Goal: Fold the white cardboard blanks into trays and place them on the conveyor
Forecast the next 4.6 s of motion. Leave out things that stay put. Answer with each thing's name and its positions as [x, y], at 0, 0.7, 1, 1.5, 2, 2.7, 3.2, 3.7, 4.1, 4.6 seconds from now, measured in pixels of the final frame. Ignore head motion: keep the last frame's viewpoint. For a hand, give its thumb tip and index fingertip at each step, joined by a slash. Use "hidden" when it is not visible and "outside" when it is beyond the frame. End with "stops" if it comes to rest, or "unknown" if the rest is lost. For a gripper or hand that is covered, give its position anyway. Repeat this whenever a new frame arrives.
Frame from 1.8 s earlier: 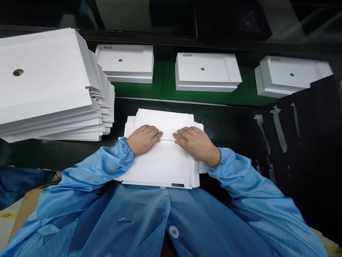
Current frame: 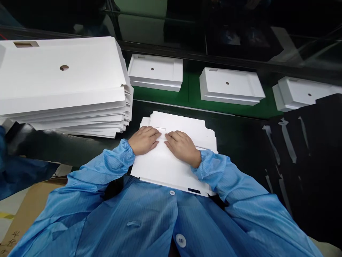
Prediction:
white cardboard tray blank: [168, 163] [167, 165] [169, 161] [172, 159] [172, 161] [191, 154] [175, 155] [177, 159] [176, 165] [175, 167]
left hand: [158, 141]/[161, 135] [158, 140]/[161, 138] [159, 137]/[160, 136] [151, 133]/[156, 134] [149, 135]/[154, 135] [154, 146]/[151, 135] [163, 124]/[166, 117] [165, 128]/[169, 113] [165, 132]/[170, 122] [162, 138]/[167, 139]
right hand: [166, 142]/[164, 136] [167, 143]/[164, 140] [167, 139]/[166, 140] [199, 147]/[198, 140] [203, 144]/[199, 144] [230, 157]/[228, 158] [199, 171]/[201, 173] [196, 128]/[197, 120] [196, 137]/[194, 124] [194, 144]/[193, 145]

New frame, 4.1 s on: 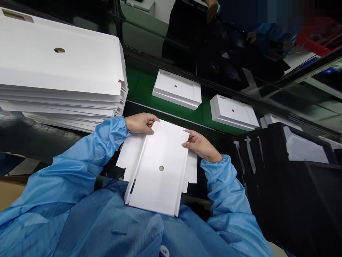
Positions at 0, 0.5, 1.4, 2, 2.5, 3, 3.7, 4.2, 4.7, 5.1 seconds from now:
left hand: [155, 135]/[161, 126] [151, 141]/[155, 143] [160, 142]/[159, 143] [161, 141]/[164, 134] [163, 138]/[164, 133] [163, 140]/[165, 133] [162, 139]/[161, 136] [161, 138]/[159, 137] [162, 137]/[164, 136] [157, 136]/[158, 136]
right hand: [182, 144]/[182, 132] [180, 151]/[178, 151] [170, 149]/[171, 147] [168, 144]/[170, 135] [170, 143]/[172, 136] [170, 144]/[169, 135] [175, 142]/[171, 138] [178, 143]/[176, 144] [181, 147]/[180, 143] [184, 146]/[180, 145]

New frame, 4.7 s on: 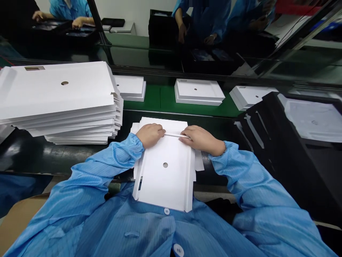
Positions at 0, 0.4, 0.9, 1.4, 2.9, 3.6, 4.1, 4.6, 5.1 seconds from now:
white cardboard tray blank: [165, 166] [167, 166] [168, 165] [172, 152] [163, 160] [83, 99] [60, 81] stops
left hand: [161, 134]/[164, 133] [157, 135]/[158, 134] [155, 134]/[159, 134] [159, 142]/[154, 117] [135, 158]/[129, 151] outside/[5, 89] outside [102, 116]/[95, 96] [145, 131]/[147, 122]
right hand: [180, 139]/[180, 137] [183, 138]/[181, 138] [185, 137]/[183, 139] [202, 133]/[202, 137] [189, 149]/[190, 139] [198, 156]/[204, 140] [203, 153]/[204, 145] [197, 149]/[194, 147] [195, 148]/[191, 146]

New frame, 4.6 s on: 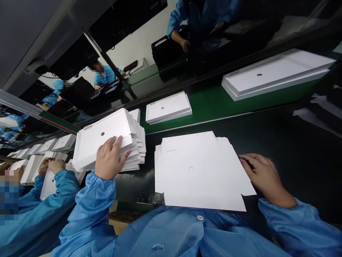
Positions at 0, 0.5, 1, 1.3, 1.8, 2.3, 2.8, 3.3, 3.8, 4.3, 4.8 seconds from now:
white cardboard tray blank: [192, 169] [192, 169] [192, 169] [192, 169] [193, 167] [193, 167] [193, 168] [193, 166] [197, 177] [198, 186] [199, 186]
left hand: [130, 151]/[123, 137] [167, 153]/[168, 143] [179, 150]/[176, 140] [179, 152]/[176, 144] [178, 152]/[173, 144] [175, 149]/[174, 141] [175, 149]/[177, 143] [175, 146]/[176, 140] [178, 156]/[178, 152] [185, 177]/[182, 166] [187, 166]/[188, 160]
right hand: [242, 161]/[237, 158] [239, 160]/[233, 156] [240, 160]/[234, 156] [246, 157]/[241, 155] [200, 148]/[197, 138] [194, 147]/[193, 137] [201, 145]/[200, 141] [200, 143]/[197, 139] [203, 151]/[204, 152] [201, 174]/[199, 157] [203, 163]/[201, 159]

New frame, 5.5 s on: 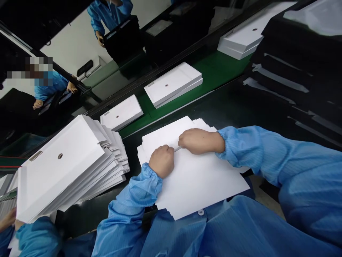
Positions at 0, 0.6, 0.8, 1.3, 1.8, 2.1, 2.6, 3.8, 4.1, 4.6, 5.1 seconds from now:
white cardboard tray blank: [195, 173] [194, 173] [194, 173] [192, 171] [190, 168] [190, 169] [193, 169] [192, 169] [189, 169] [185, 174] [185, 176]
left hand: [170, 153]/[171, 155] [170, 151]/[169, 140] [170, 150]/[169, 140] [170, 150]/[170, 143] [168, 149]/[170, 145] [167, 149]/[168, 146] [167, 149]/[169, 145] [170, 150]/[171, 145] [164, 156]/[162, 147] [157, 157]/[159, 151] [157, 157]/[156, 149]
right hand: [187, 144]/[186, 148] [181, 145]/[174, 137] [179, 145]/[174, 137] [179, 145]/[178, 139] [179, 146]/[179, 142] [191, 139]/[188, 135] [197, 137]/[196, 137] [202, 137]/[209, 136] [203, 137]/[209, 135] [163, 157]/[161, 148] [160, 157]/[160, 147]

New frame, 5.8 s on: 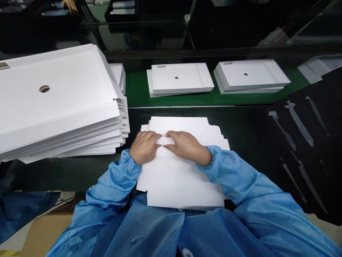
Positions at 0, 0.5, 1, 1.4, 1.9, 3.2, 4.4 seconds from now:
white cardboard tray blank: [181, 171] [181, 170] [183, 170] [184, 171] [184, 168] [183, 163] [180, 147]
left hand: [160, 143]/[161, 137] [160, 144]/[162, 136] [160, 144]/[161, 143] [159, 144]/[162, 143] [154, 142]/[161, 142] [154, 139]/[161, 138] [164, 116]/[160, 106]
right hand: [165, 145]/[166, 136] [165, 145]/[166, 138] [168, 146]/[170, 146] [169, 148]/[171, 147] [216, 146]/[211, 144] [212, 141]/[207, 143] [222, 157]/[218, 158]

